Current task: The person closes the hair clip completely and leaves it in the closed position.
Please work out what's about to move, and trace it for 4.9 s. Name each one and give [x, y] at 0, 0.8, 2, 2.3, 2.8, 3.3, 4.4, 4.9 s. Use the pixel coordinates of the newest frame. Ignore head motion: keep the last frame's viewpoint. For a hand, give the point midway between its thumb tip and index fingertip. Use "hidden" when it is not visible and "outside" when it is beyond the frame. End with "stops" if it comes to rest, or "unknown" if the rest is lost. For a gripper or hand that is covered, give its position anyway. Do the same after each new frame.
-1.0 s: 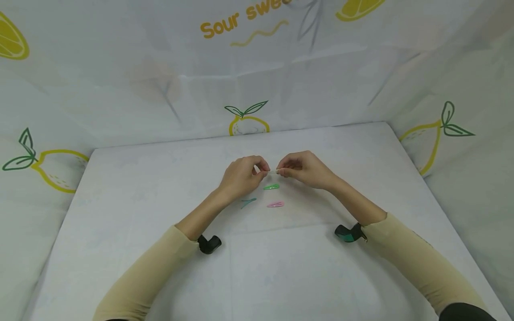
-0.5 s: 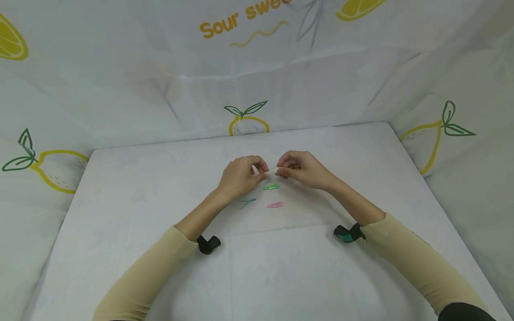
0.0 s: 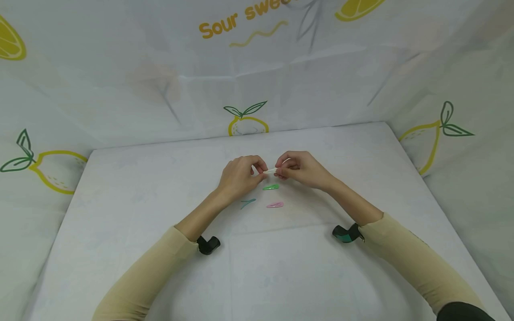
white snap hair clip: [271, 170] [273, 170] [271, 173] [270, 175] [269, 178] stops
left hand: [272, 174] [273, 173] [270, 177] [268, 178] [266, 182] stops
right hand: [284, 171] [285, 173] [282, 175] [281, 177] [281, 180] stops

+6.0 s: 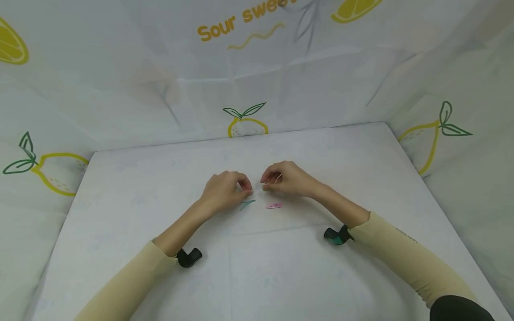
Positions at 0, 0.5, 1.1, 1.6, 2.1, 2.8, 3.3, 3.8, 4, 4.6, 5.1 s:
teal snap hair clip: [248, 203] [248, 203] [248, 203] [248, 203] [247, 203] [245, 204] [243, 198] stops
left hand: [256, 193] [251, 201] [245, 207] [247, 209] [247, 209] [245, 208] [242, 203] [240, 200] stops
right hand: [270, 188] [264, 194] [260, 200] [260, 203] [259, 203] [257, 203] [255, 197] stops

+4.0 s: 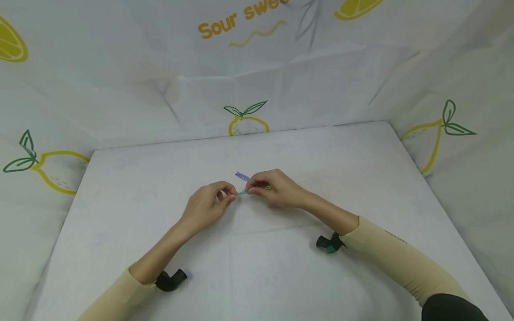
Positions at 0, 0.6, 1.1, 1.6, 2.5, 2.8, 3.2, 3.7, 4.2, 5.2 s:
teal snap hair clip: [242, 193] [244, 195] [242, 194] [241, 194] [243, 193] [244, 194] [245, 197] [248, 199] [248, 201] [250, 205]
left hand: [241, 198] [242, 198] [241, 198] [240, 198] [241, 199] [242, 199] [243, 201] [244, 204] stops
right hand: [254, 194] [255, 194] [254, 194] [253, 192] [254, 195] [254, 196] [256, 199] [260, 202] [260, 204] [262, 208]

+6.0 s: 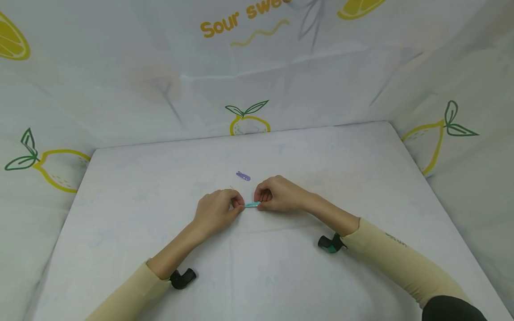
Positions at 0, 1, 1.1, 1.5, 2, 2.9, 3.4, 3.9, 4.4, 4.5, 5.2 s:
left hand: [247, 208] [247, 209] [247, 208] [247, 209] [248, 209] [244, 199] [242, 186] [239, 178] stops
right hand: [264, 207] [264, 208] [264, 208] [263, 208] [262, 207] [255, 191] [252, 182] stops

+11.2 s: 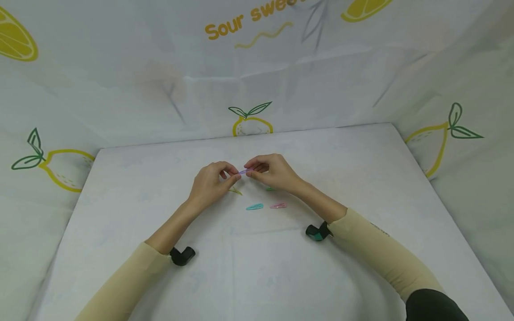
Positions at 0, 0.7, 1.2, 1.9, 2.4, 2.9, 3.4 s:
purple snap hair clip: [243, 172] [244, 173] [245, 174] [245, 179] [247, 179] stops
right hand: [252, 173] [254, 175] [255, 176] [255, 180] [258, 182] stops

